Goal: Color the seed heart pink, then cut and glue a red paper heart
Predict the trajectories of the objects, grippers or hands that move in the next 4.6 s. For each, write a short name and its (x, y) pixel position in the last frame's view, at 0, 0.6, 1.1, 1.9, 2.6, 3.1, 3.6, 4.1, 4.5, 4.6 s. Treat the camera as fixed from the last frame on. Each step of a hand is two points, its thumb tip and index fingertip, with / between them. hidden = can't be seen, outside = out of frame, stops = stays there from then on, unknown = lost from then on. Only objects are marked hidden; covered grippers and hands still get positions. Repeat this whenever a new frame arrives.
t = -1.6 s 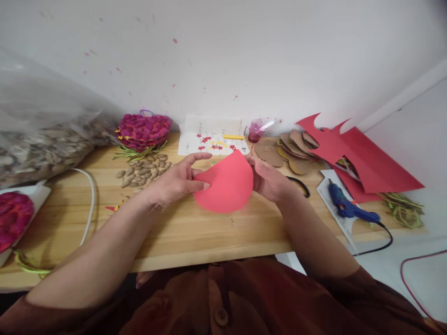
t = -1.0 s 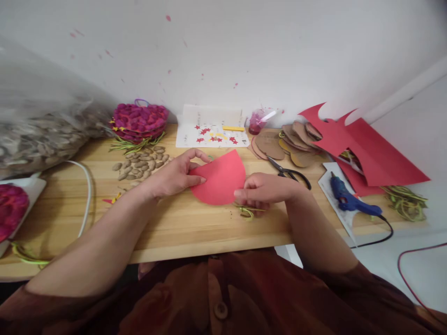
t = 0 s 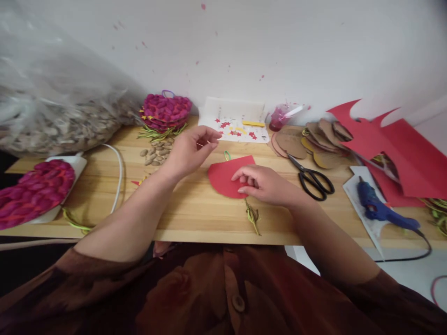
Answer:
blue hot glue gun: (379, 207) (379, 207) (373, 204) outside (329, 186) (280, 154) (271, 152) (282, 156) (278, 156) (278, 157)
left hand: (217, 152)/(219, 145) (231, 177)/(238, 179) (232, 179)/(236, 179) (232, 179)/(234, 176) (227, 184)/(232, 184) (222, 189)/(230, 188) (227, 195)/(233, 191) (220, 194)/(230, 190) stops
right hand: (239, 189)/(233, 182) (241, 184)/(243, 185) (391, 222)/(383, 198) outside (316, 197)/(308, 193) (269, 160)/(268, 159) (262, 160)/(263, 158) (272, 165)/(271, 164) (266, 164)/(267, 164) (266, 164)/(267, 164)

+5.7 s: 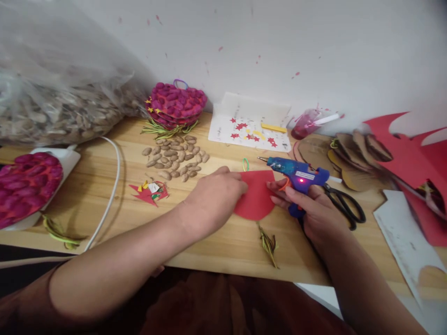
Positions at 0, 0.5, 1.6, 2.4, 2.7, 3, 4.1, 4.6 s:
rounded red paper cutout: (254, 195) (252, 194) (256, 192) (243, 189) stops
blue hot glue gun: (300, 178) (298, 178) (323, 176) (309, 188) (295, 190) (289, 187) (283, 184) (283, 187)
left hand: (235, 193)/(238, 201) (233, 187)/(239, 190) (239, 198)/(274, 179) (236, 197)/(242, 200) (236, 197)/(240, 202) (236, 197)/(238, 204) (236, 198)/(236, 205) (236, 199)/(234, 204)
right hand: (284, 185)/(284, 182) (282, 188)/(282, 182) (313, 181)/(300, 179) (300, 194)/(292, 204) (289, 199)/(299, 218) (284, 197)/(298, 214) (276, 193)/(286, 206) (278, 197)/(285, 207)

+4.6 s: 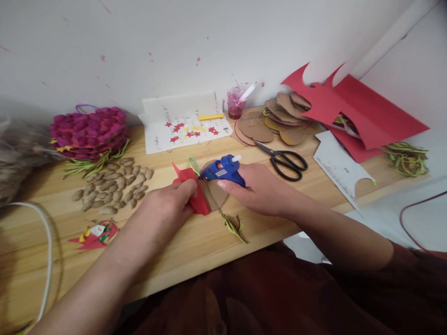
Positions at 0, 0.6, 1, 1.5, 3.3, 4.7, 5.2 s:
rounded red paper cutout: (193, 189) (193, 189) (192, 190) (193, 189) hidden (203, 187) (203, 187)
blue hot glue gun: (224, 171) (227, 176) (229, 183) (237, 196) (244, 168) (240, 161) (238, 160)
right hand: (221, 183)/(234, 188) (223, 188)/(236, 193) (227, 195)/(241, 200) (233, 210)/(250, 215) (244, 158)/(233, 181) (239, 154)/(230, 168) (239, 154)/(230, 167)

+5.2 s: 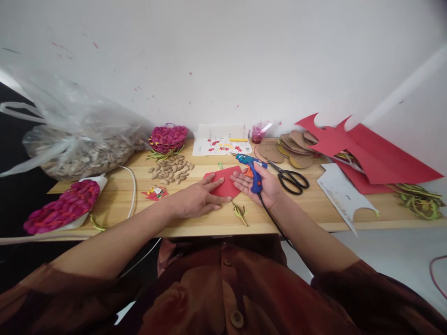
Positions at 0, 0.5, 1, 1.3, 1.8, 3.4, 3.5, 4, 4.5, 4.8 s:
blue hot glue gun: (252, 167) (265, 160) (255, 165) (252, 169) (253, 167) (265, 161) (262, 161) (250, 166) stops
left hand: (219, 206)/(229, 197) (220, 197)/(226, 187) (222, 197)/(226, 188) (223, 197)/(226, 182) (222, 196)/(224, 180) (217, 243)/(225, 239) (224, 197)/(231, 194) (228, 202)/(227, 184) (224, 220)/(232, 205) (228, 232)/(236, 217)
right hand: (253, 164)/(245, 170) (263, 157)/(257, 164) (257, 161)/(248, 171) (251, 164)/(243, 174) (254, 163)/(246, 173) (268, 156)/(257, 166) (266, 156)/(254, 167) (252, 160)/(243, 171) stops

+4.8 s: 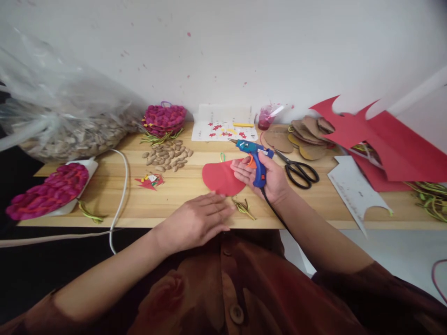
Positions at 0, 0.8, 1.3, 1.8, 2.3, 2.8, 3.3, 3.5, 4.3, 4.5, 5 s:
blue hot glue gun: (256, 155) (256, 156) (255, 156) (267, 152) (275, 150) (266, 154) (264, 163) (257, 163) (249, 163) (249, 163) (250, 168)
left hand: (227, 226)/(237, 210) (230, 190)/(224, 165) (240, 219)/(246, 206) (226, 181)/(228, 182) (224, 178)/(230, 177) (221, 172)/(240, 158) (214, 175)/(221, 179) stops
right hand: (257, 149)/(249, 160) (257, 150)/(247, 161) (257, 151)/(246, 162) (271, 146)/(258, 159) (278, 144)/(264, 156) (272, 148)/(252, 161) (257, 161)/(254, 173) (250, 166)/(251, 179) (243, 168)/(255, 182) (243, 168)/(255, 182) (244, 172)/(252, 184)

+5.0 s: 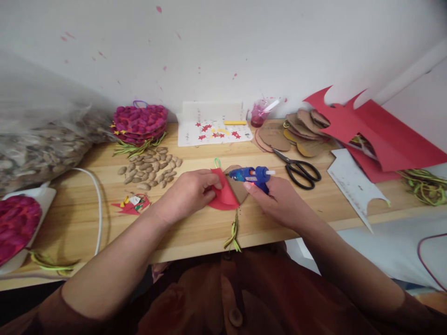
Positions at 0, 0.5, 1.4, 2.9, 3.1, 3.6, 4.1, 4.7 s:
rounded red paper cutout: (222, 191) (222, 191) (221, 191) (222, 192) (222, 193) (223, 193) (224, 192) (233, 185)
blue hot glue gun: (252, 177) (247, 194) (269, 189) (273, 206) (273, 207) (278, 205) (276, 207) (295, 175)
left hand: (210, 189)/(218, 192) (211, 188)/(218, 192) (209, 189)/(217, 191) (212, 189)/(220, 188) (212, 188)/(220, 187) (212, 187)/(221, 187) (213, 188)/(222, 186) (228, 193)/(229, 176)
right hand: (247, 183)/(256, 194) (250, 204)/(249, 196) (262, 191)/(268, 210) (266, 215)/(287, 232) (266, 216)/(292, 235) (271, 214)/(298, 233) (270, 217)/(297, 234) (298, 166)/(281, 184)

